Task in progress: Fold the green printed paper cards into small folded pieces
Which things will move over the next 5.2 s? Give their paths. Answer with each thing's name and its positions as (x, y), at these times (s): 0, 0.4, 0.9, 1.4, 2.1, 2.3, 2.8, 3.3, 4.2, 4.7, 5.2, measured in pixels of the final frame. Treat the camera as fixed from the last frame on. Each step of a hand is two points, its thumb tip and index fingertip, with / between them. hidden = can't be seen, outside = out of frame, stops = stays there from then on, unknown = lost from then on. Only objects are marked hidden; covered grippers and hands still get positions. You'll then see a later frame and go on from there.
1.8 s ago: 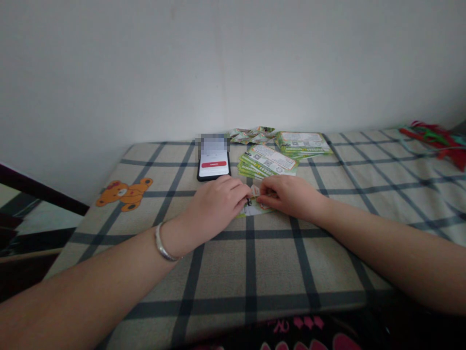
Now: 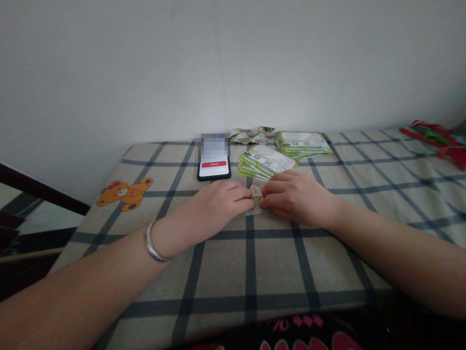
left hand: (246, 208)/(250, 206) (242, 206)/(249, 209) (234, 203)/(240, 211) (225, 203)/(236, 214) (240, 204)/(248, 200) (241, 206)/(252, 197) (246, 211)/(247, 188) (246, 211)/(247, 189) (241, 198)/(247, 202) (247, 214)/(249, 206) (245, 214)/(252, 208)
right hand: (266, 206)/(265, 208) (276, 204)/(272, 208) (288, 201)/(283, 207) (292, 201)/(284, 208) (275, 201)/(269, 193) (269, 203)/(266, 197) (265, 205)/(261, 200) (265, 203)/(262, 196) (268, 201)/(267, 200) (269, 206)/(266, 207) (274, 204)/(262, 200)

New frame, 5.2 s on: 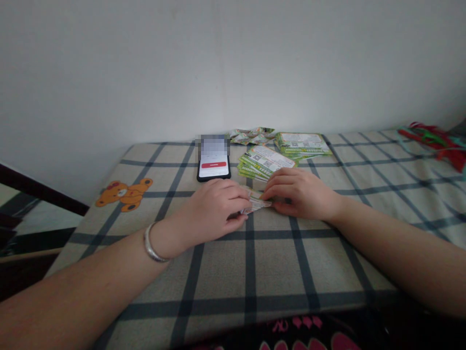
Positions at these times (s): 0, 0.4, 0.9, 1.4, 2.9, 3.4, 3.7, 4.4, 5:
folded green and white printed paper card: (256, 202) (259, 202) (261, 207) (261, 211) (259, 200) (256, 199) (254, 200) stops
left hand: (245, 214)/(252, 209) (242, 208)/(253, 213) (244, 214)/(250, 218) (243, 215)/(255, 219) (248, 216)/(256, 209) (247, 216)/(244, 210) (249, 215)/(245, 211) (249, 206)/(244, 208) (246, 205)/(241, 205)
right hand: (273, 205)/(262, 201) (272, 203)/(266, 204) (276, 200)/(257, 194) (273, 200)/(257, 193) (270, 213)/(274, 212) (269, 210)/(274, 213) (267, 211)/(272, 214) (261, 202)/(263, 204) (260, 201)/(264, 203)

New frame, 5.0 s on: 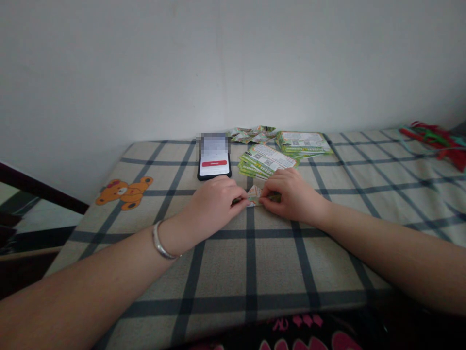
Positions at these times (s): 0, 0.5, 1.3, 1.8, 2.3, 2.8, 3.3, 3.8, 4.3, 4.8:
left hand: (247, 203)/(242, 204) (248, 204)/(248, 202) (238, 209)/(244, 213) (251, 208)/(243, 210) (251, 205)/(241, 205) (246, 201)/(245, 199) (248, 205)/(257, 201) (248, 207)/(259, 204) (250, 205)/(258, 204) (250, 205)/(255, 205)
right hand: (262, 199)/(265, 201) (264, 198)/(266, 199) (261, 211)/(261, 206) (258, 202)/(261, 204) (263, 197)/(262, 200) (265, 196)/(266, 199) (271, 194)/(269, 196) (274, 194)/(269, 198) (271, 202)/(262, 204) (269, 206)/(267, 206)

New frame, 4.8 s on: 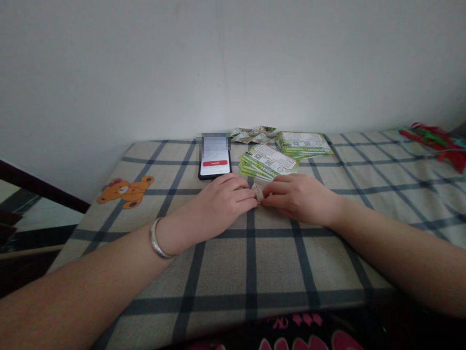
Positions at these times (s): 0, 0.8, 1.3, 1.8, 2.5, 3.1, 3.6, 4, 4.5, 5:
folded green and white printed paper card: (258, 193) (260, 196) (260, 195) (261, 195) (258, 194) (252, 198) (248, 204) (250, 205) (253, 203) (252, 198)
left hand: (251, 205)/(256, 205) (241, 204)/(251, 211) (229, 207)/(242, 216) (228, 207)/(244, 216) (236, 212)/(239, 212) (248, 206)/(250, 187) (248, 211)/(248, 195) (249, 213)/(252, 200) (250, 208)/(252, 204) (251, 203)/(253, 198)
right hand: (269, 205)/(267, 206) (283, 198)/(280, 207) (294, 196)/(283, 204) (296, 196)/(287, 203) (278, 192)/(273, 187) (269, 202)/(265, 197) (265, 207)/(258, 201) (265, 207)/(259, 201) (265, 202)/(263, 201) (265, 201)/(264, 197)

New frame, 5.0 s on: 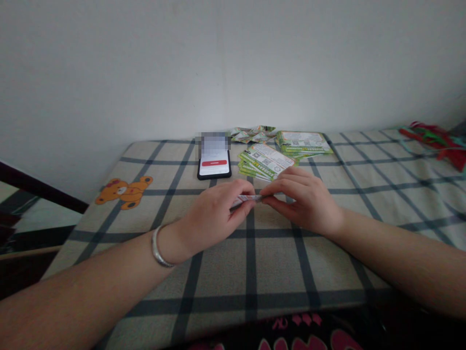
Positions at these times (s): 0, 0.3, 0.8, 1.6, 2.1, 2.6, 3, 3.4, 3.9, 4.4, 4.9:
left hand: (251, 203)/(252, 198) (248, 200)/(251, 199) (251, 202)/(251, 201) (253, 196)/(246, 200) (252, 202)/(250, 207) (255, 206)/(251, 207) (253, 206)/(251, 207) (252, 206)/(250, 208) (257, 209)/(248, 202) stops

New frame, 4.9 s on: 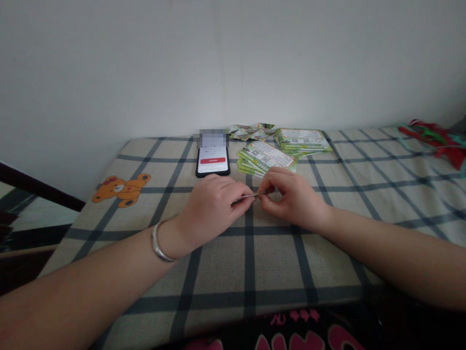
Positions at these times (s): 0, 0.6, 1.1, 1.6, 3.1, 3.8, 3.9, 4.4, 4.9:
folded green and white printed paper card: (250, 195) (247, 188) (249, 183) (260, 175) (249, 180) (255, 181) (257, 180) (254, 189) (254, 189)
left hand: (250, 198)/(247, 199) (243, 192)/(235, 198) (242, 188)/(236, 192) (240, 189)/(237, 193) (251, 195)/(250, 188) (242, 190)/(251, 177) (240, 189)/(249, 173) (248, 191)/(251, 190) (247, 193)/(249, 190)
right hand: (264, 197)/(264, 198) (267, 191)/(271, 192) (269, 185)/(269, 186) (278, 170)/(280, 175) (256, 197)/(250, 185) (268, 188)/(261, 185) (268, 188)/(261, 186) (265, 189)/(257, 189) (265, 190)/(257, 189)

